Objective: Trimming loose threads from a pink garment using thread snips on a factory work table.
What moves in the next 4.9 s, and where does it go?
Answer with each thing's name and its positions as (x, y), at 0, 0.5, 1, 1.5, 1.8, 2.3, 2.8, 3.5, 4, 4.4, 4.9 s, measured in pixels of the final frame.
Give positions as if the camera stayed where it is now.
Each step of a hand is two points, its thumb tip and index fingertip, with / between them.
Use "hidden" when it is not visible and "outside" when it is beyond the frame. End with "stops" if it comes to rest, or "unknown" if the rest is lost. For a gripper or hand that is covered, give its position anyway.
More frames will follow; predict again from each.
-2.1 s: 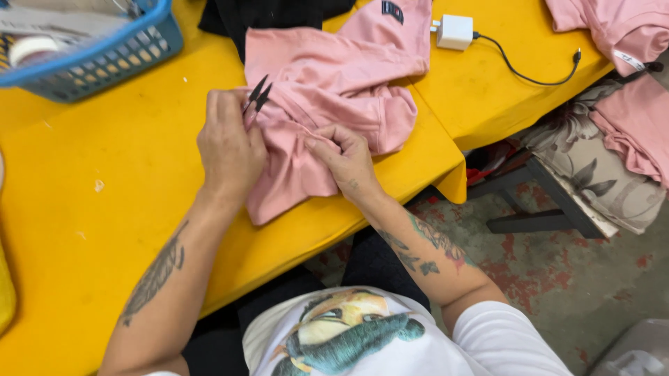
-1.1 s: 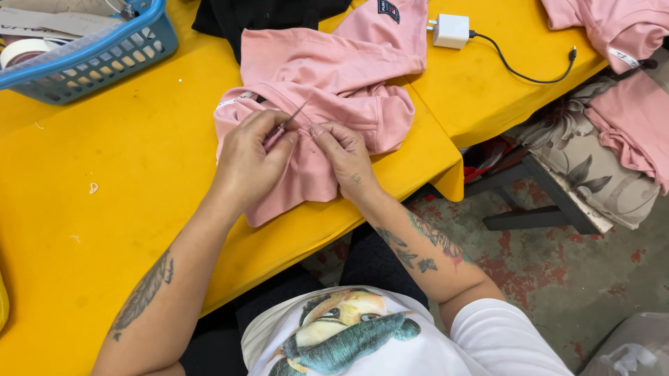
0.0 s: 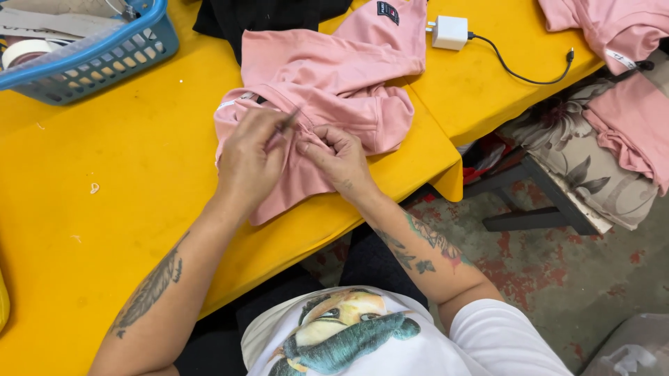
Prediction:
thread snips with pink handle: (283, 126) (295, 149) (294, 131) (280, 125) (285, 125) (275, 130) (276, 147) stops
left hand: (285, 131)/(293, 121) (315, 147)/(313, 141) (297, 136)/(300, 125) (296, 133)/(296, 132) (291, 129)/(296, 121) (277, 141)/(282, 114) (281, 151)/(284, 133) (278, 157)/(285, 144) (274, 157)/(284, 140) (277, 155)/(283, 138) (280, 156)/(284, 140)
right hand: (295, 142)/(301, 137) (306, 137)/(303, 134) (299, 136)/(303, 131) (298, 138)/(303, 132) (297, 139)/(303, 132) (300, 133)/(299, 129) (292, 141)/(293, 132) (286, 149)/(285, 139) (287, 144)/(288, 133) (286, 147)/(286, 136) (290, 149)/(288, 140)

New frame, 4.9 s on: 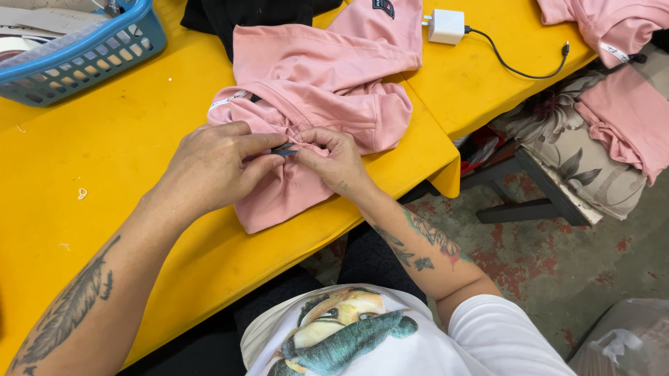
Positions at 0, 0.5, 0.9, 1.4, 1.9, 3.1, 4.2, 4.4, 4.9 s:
thread snips with pink handle: (276, 150) (272, 153) (266, 134) (250, 123) (228, 90) (214, 140) (207, 93) (211, 85) (284, 151)
pink shirt: (317, 102) (317, 103) (316, 103) (314, 111) (310, 119) (311, 117) (309, 113) (308, 110) (314, 104)
left hand: (278, 159)/(282, 141) (281, 159)/(291, 145) (280, 145)/(284, 129) (265, 133)/(262, 133) (272, 112)/(262, 98) (235, 146)/(232, 139) (235, 108)/(243, 95) (225, 97)/(229, 88) (288, 161)/(283, 133)
right hand: (287, 151)/(285, 141) (286, 154)/(286, 144) (291, 144)/(286, 152) (347, 69)/(343, 57) (299, 151)/(295, 121) (368, 77)/(362, 87) (284, 138)/(280, 103) (287, 139)/(288, 124) (294, 133)/(291, 124)

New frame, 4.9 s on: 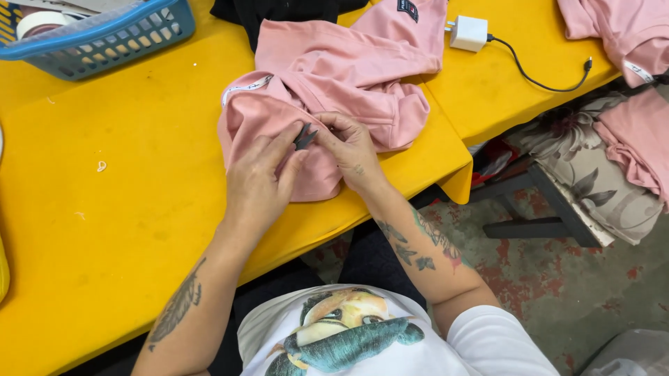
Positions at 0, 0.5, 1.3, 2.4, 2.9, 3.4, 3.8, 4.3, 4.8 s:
left hand: (303, 151)/(300, 124) (306, 147)/(302, 122) (305, 145)/(306, 121) (308, 147)/(304, 124) (303, 140)/(306, 124) (311, 157)/(308, 134) (316, 153)/(312, 128) (316, 153)/(313, 132) (301, 145)/(306, 128)

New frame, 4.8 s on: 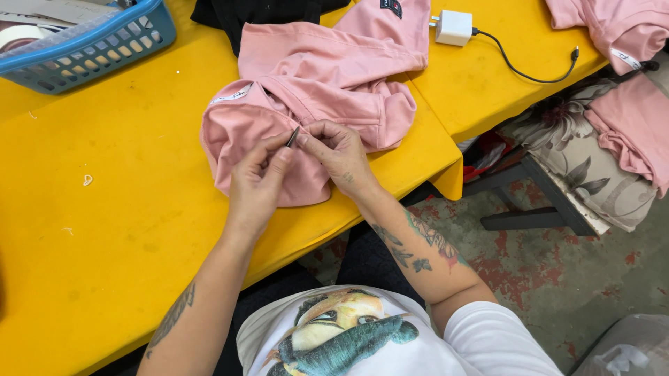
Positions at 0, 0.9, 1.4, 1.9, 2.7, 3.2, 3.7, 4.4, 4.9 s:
thread snips with pink handle: (289, 143) (268, 133) (284, 136) (266, 142) (289, 148) (290, 145) (287, 145) stops
left hand: (285, 147)/(289, 130) (276, 137)/(274, 108) (270, 141)/(285, 129) (284, 150)/(282, 148) (294, 157)/(291, 131) (295, 155)/(291, 131) (291, 150)/(292, 133) (292, 152)/(290, 130) (287, 145)/(290, 126)
right hand: (300, 134)/(299, 130) (300, 136)/(298, 128) (299, 140)/(294, 130) (280, 144)/(280, 137) (299, 133)/(296, 123) stops

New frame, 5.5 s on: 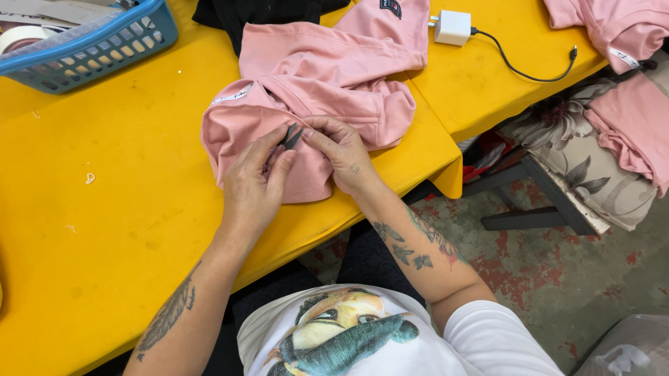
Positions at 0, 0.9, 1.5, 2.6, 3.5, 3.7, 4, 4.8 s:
thread snips with pink handle: (285, 143) (286, 141) (243, 136) (279, 124) (294, 152) (298, 151) stops
left hand: (292, 152)/(287, 130) (291, 146)/(294, 126) (261, 122)/(255, 96) (292, 124)/(289, 122) (300, 161)/(293, 136) (303, 160)/(297, 138) stops
right hand: (302, 127)/(299, 118) (304, 129)/(301, 121) (303, 128)/(301, 122) (291, 138)/(292, 119) (303, 138)/(304, 124) stops

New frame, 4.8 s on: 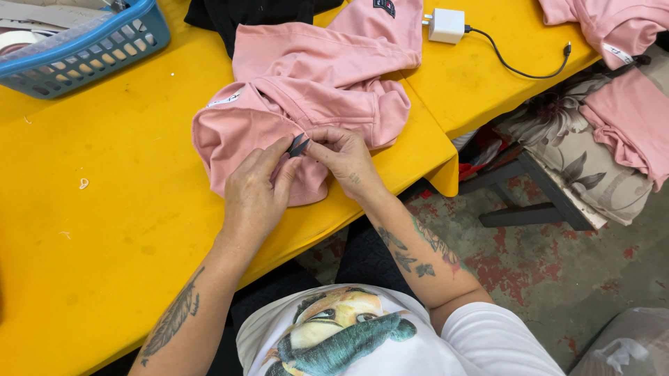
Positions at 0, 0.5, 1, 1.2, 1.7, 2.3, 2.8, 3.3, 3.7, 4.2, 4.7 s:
thread snips with pink handle: (293, 149) (291, 153) (290, 151) (287, 148) (284, 150) (287, 143) (277, 137) (273, 149) (285, 134) (281, 148) (255, 111)
left hand: (301, 159)/(294, 138) (299, 162)/(292, 142) (295, 160)/(289, 141) (288, 154)/(293, 138) (294, 156)/(288, 133) (288, 142)/(293, 131) (286, 138)/(285, 135) (284, 147)/(286, 136) (295, 135)/(293, 127) (318, 147)/(317, 158) (263, 121)/(257, 87)
right hand: (298, 142)/(296, 132) (299, 142)/(297, 131) (302, 142)/(300, 130) (304, 141)/(301, 133) (299, 141)/(298, 132) (296, 147)/(295, 136) (292, 145)/(294, 132) (293, 137)/(294, 133) (294, 139)/(294, 133) (307, 137)/(299, 131) (328, 115)/(321, 118)

